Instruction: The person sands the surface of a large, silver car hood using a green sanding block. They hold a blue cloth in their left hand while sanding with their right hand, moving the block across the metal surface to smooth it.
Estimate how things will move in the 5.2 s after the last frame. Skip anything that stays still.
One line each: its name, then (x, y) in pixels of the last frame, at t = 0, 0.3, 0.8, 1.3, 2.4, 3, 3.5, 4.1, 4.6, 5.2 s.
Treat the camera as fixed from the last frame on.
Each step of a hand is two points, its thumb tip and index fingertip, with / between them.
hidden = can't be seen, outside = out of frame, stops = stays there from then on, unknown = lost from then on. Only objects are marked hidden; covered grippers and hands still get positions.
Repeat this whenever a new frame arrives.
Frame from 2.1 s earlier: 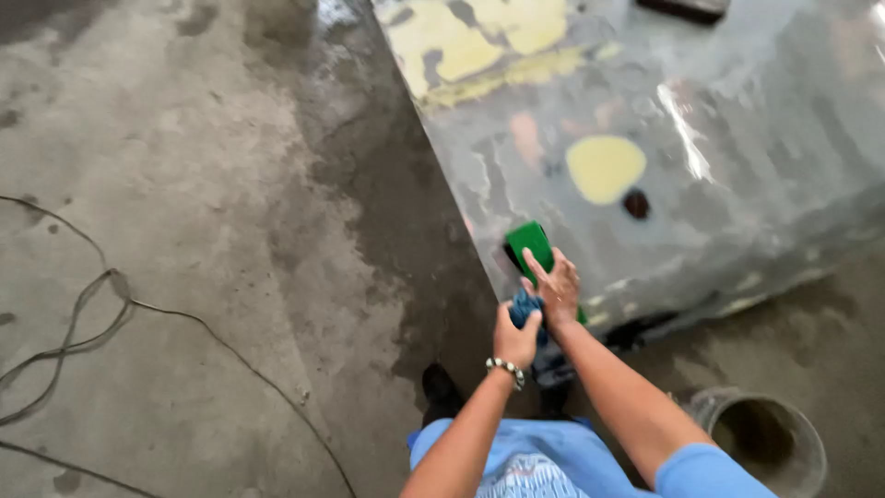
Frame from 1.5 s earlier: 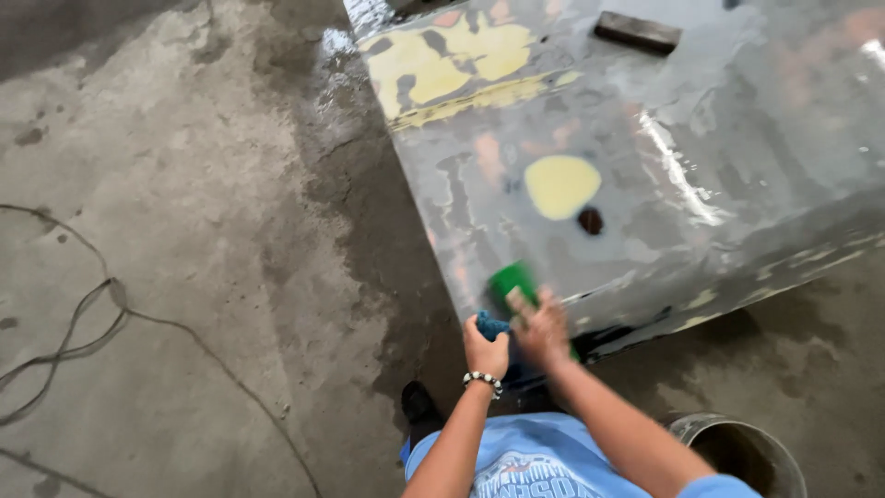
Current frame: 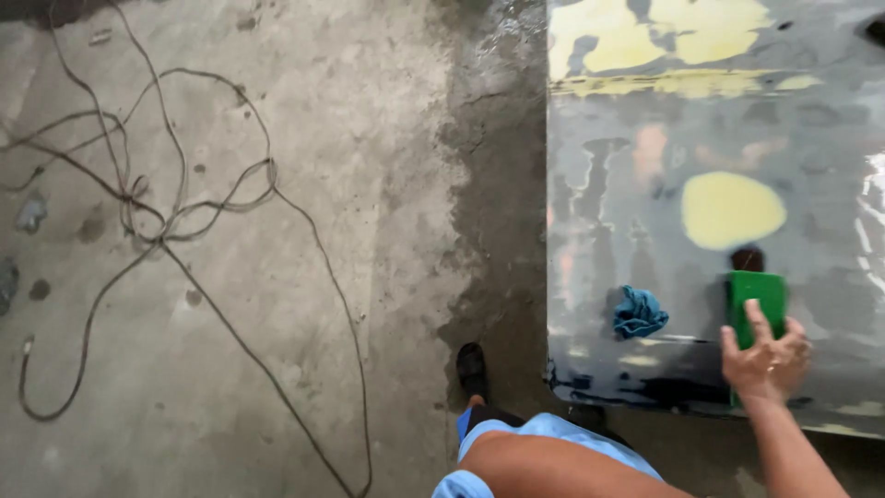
green sanding block: (756, 318) (750, 322) (756, 329) (766, 340) (625, 318) (626, 365) (614, 291) (586, 189) (610, 173) (623, 181)
blue cloth: (639, 313) (639, 313) (639, 313) (623, 337) (584, 344) (572, 329) (567, 288) (566, 197) (573, 200) (574, 207)
right hand: (725, 331)/(752, 311) (718, 332)/(744, 314) (725, 340)/(781, 332) (729, 351)/(770, 330) (606, 340)/(613, 304) (606, 374)/(626, 353) (598, 297)/(610, 266) (580, 213)/(579, 181) (601, 200)/(604, 160) (601, 199)/(621, 168)

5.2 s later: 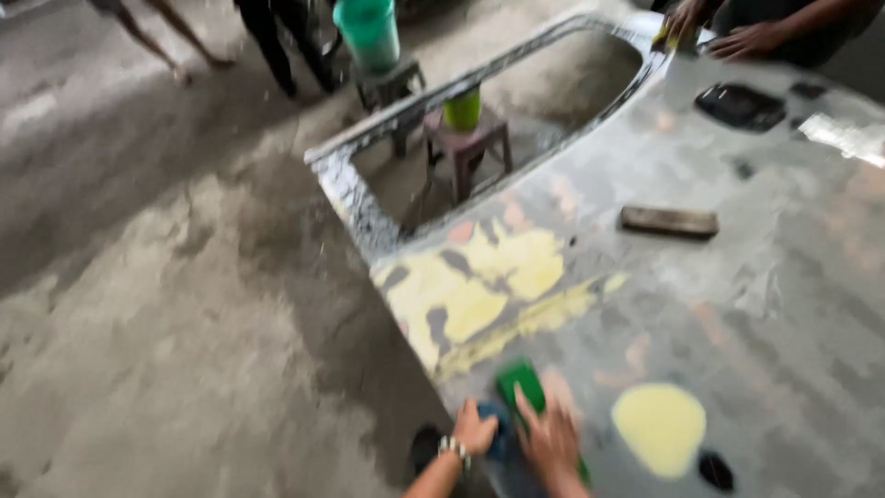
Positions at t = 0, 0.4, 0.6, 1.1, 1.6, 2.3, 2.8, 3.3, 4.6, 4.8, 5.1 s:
green sanding block: (530, 401) (541, 390) (573, 385) (523, 418) (530, 395) (594, 372) (590, 369) (541, 380) (507, 379) (527, 378) (509, 374)
blue cloth: (492, 425) (496, 426) (501, 446) (503, 443) (494, 426) (500, 429) (499, 432) hidden (475, 373) (473, 386) (467, 382)
left hand: (495, 419)/(479, 403) (493, 420)/(481, 406) (498, 422)/(484, 406) (504, 444)/(485, 420) (501, 444)/(482, 420) (502, 427)/(487, 418) (507, 434)/(489, 416) unknown
right hand: (521, 427)/(521, 393) (538, 415)/(533, 380) (560, 394)/(567, 361) (528, 441)/(522, 402) (534, 410)/(530, 375) (570, 386)/(584, 355) (557, 394)/(573, 369) (530, 382)/(544, 356) (491, 393)/(519, 368) (502, 379)/(530, 355) (483, 380)/(517, 362)

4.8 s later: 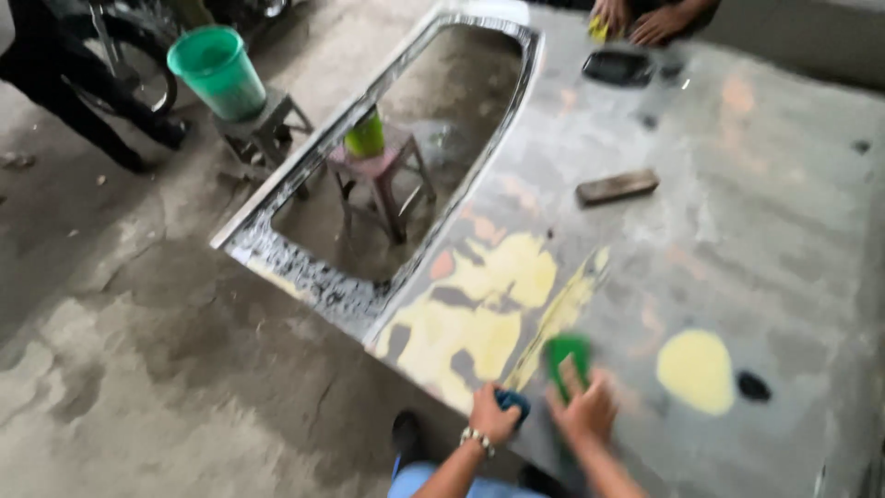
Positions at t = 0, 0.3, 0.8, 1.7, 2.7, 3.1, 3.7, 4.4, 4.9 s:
green sanding block: (568, 376) (548, 380) (546, 372) (599, 334) (603, 361) (614, 375) (600, 365) (459, 328) (460, 274)
blue cloth: (513, 405) (507, 405) (504, 408) (509, 401) (526, 410) (528, 412) (535, 421) (438, 331) (432, 304)
left hand: (513, 408)/(499, 388) (509, 414)/(501, 393) (504, 412)/(497, 389) (508, 410)/(503, 387) (529, 421)/(508, 395) (530, 423)/(513, 392) (537, 430)/(524, 398) (440, 336)/(427, 318) (439, 317)/(425, 296)
right hand: (545, 388)/(561, 354) (527, 397)/(550, 365) (519, 394)/(547, 354) (571, 354)/(601, 324) (570, 383)/(590, 349) (583, 401)/(599, 365) (570, 386)/(590, 350) (463, 358)/(455, 317) (462, 304)/(459, 267)

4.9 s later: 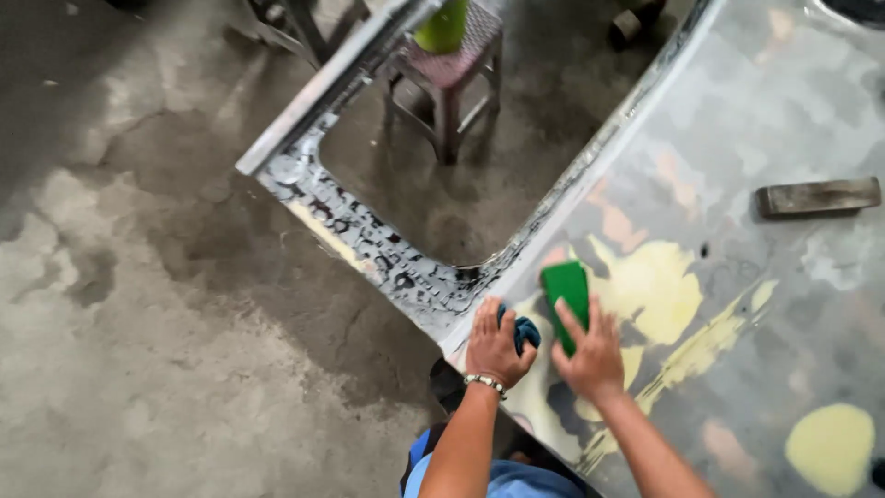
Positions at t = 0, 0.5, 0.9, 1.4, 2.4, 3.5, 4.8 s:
green sanding block: (568, 304) (560, 275) (565, 283) (571, 317) (518, 339) (516, 289) (586, 343)
blue cloth: (521, 331) (520, 352) (522, 351) (527, 324) (510, 367) (482, 347) (567, 421)
left hand: (527, 349)/(514, 317) (527, 364)/(509, 326) (530, 363)/(507, 320) (531, 336)/(507, 311) (507, 362)/(484, 344) (476, 335)/(469, 340) (561, 412)/(549, 405)
right hand: (561, 342)/(571, 299) (549, 311)/(551, 271) (557, 324)/(554, 282) (567, 357)/(564, 311) (520, 368)/(516, 331) (501, 328)/(502, 296) (573, 378)/(578, 344)

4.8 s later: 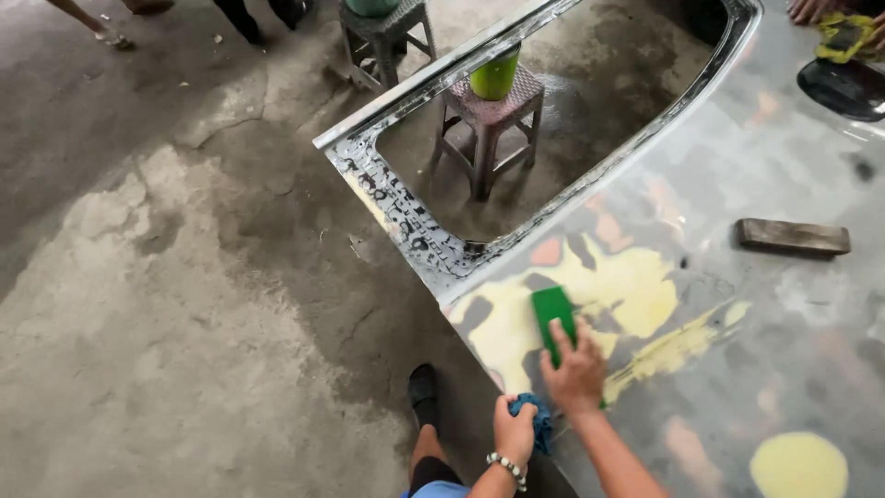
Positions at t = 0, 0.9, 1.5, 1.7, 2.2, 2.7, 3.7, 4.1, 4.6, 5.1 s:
green sanding block: (559, 329) (511, 364) (504, 287) (476, 301) (558, 312) (565, 436) outside outside (653, 469) (623, 477)
blue cloth: (534, 418) (512, 401) (481, 359) (476, 363) (508, 379) (565, 485) outside outside outside outside
left hand: (529, 406)/(519, 401) (509, 389)/(500, 386) (479, 345)/(471, 346) (475, 347)/(467, 347) (512, 380)/(496, 372) (567, 475)/(551, 463) outside outside outside/(566, 494) outside
right hand: (543, 361)/(551, 327) (526, 384)/(517, 350) (488, 318)/(491, 287) (480, 327)/(475, 295) (538, 352)/(546, 319) (577, 454)/(579, 417) outside/(629, 481) outside/(608, 474) (615, 489)/(630, 452) outside/(623, 462)

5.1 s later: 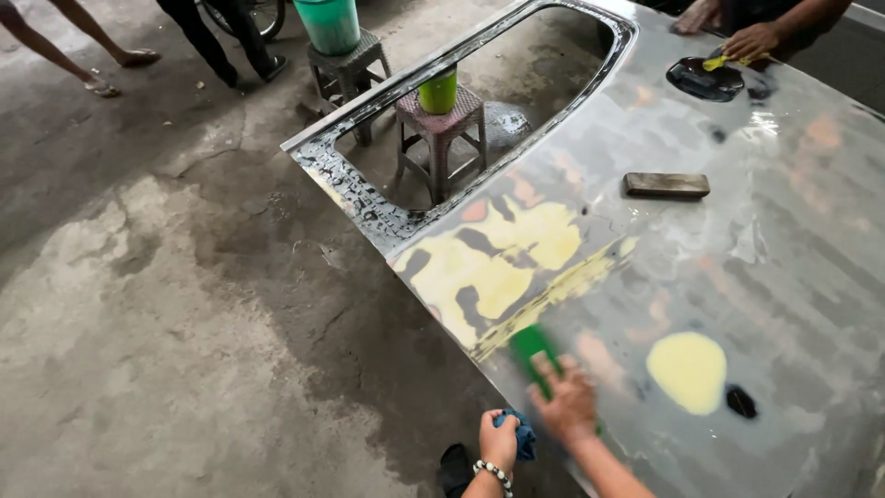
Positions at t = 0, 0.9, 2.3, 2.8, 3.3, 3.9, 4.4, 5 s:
green sanding block: (542, 365) (593, 434) (637, 496) outside (661, 453) (630, 432) (643, 356) (670, 352)
blue cloth: (519, 433) (570, 479) outside outside outside (604, 452) (613, 465) (616, 466)
left hand: (514, 417)/(508, 412) (570, 464)/(557, 457) (619, 496)/(602, 488) outside/(604, 494) outside (616, 455)/(597, 438) (615, 468)/(602, 437) (622, 475)/(606, 442)
right hand: (535, 388)/(541, 353) (599, 458)/(593, 424) outside/(639, 488) outside/(651, 492) (657, 478)/(663, 441) (632, 445)/(635, 408) (640, 387)/(639, 356) (655, 382)/(672, 351)

